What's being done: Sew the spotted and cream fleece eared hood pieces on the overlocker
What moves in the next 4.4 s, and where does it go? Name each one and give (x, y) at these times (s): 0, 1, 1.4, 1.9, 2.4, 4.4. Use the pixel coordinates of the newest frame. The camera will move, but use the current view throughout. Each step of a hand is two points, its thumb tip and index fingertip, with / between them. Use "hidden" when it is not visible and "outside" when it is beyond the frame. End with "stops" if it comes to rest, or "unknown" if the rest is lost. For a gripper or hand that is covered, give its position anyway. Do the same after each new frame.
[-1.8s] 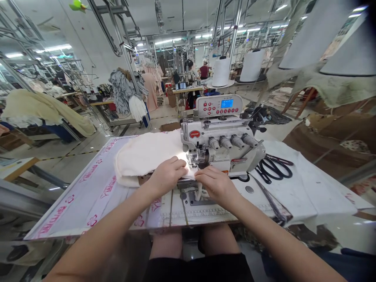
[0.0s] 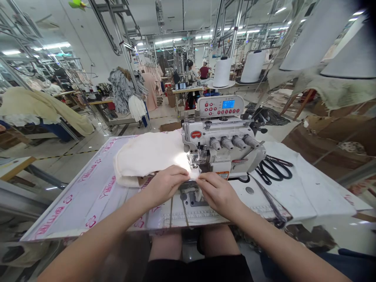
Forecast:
cream and spotted fleece hood: (150, 155) (142, 152) (145, 175) (143, 216) (134, 229) (109, 258)
left hand: (184, 181)/(193, 180) (179, 141)/(183, 143) (164, 223)/(175, 220) (163, 233)/(168, 219) (109, 207)/(125, 200) (33, 218)/(42, 212)
right hand: (205, 186)/(195, 183) (218, 201)/(213, 199) (208, 207)/(202, 208) (177, 254)/(181, 267) (170, 250)/(164, 243) (138, 175)/(142, 177)

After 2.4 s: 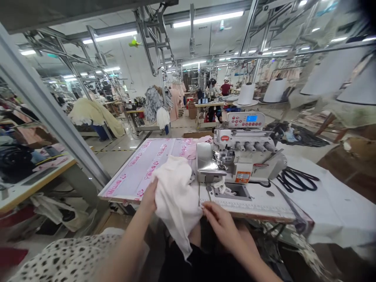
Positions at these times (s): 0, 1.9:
cream and spotted fleece hood: (177, 196) (159, 213)
left hand: (161, 179)/(168, 179) (116, 177)/(117, 176)
right hand: (205, 211)/(199, 208) (182, 160)/(183, 163)

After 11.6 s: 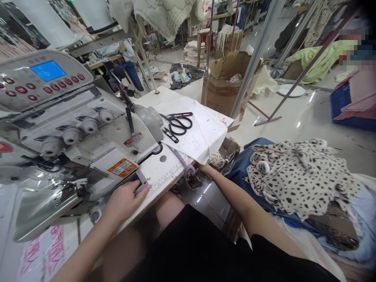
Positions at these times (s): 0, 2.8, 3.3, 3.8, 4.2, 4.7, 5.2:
left hand: (149, 186)/(139, 195) outside unknown
right hand: (192, 158)/(190, 156) outside outside outside outside outside outside/(59, 280)

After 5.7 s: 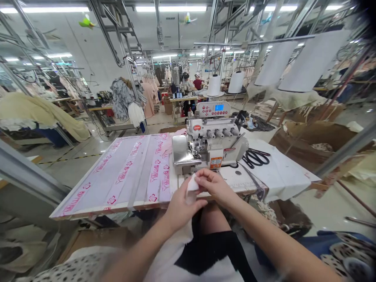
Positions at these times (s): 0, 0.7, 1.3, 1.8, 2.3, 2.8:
long cream fleece strip: (179, 239) (175, 216) (184, 203) (184, 198) (184, 198) (181, 213)
left hand: (199, 194)/(192, 177) (180, 169)/(184, 172) (185, 164)/(186, 154) (190, 160)/(191, 153) (180, 185)/(170, 173) (164, 209)/(167, 204)
right hand: (197, 176)/(198, 177) (198, 205)/(192, 186) (197, 173)/(192, 176) (195, 179)/(192, 178) (192, 229)/(188, 224) (198, 225)/(194, 221)

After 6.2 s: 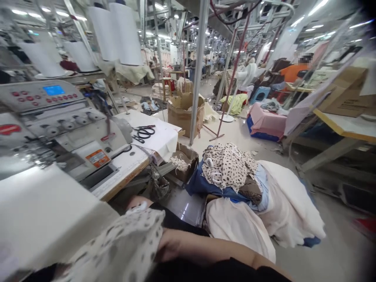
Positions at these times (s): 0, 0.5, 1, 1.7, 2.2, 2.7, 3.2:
spotted fleece piece with ears: (120, 247) outside outside hidden hidden hidden outside
right hand: (145, 250)/(129, 250) (98, 227)/(88, 234) outside outside outside outside outside

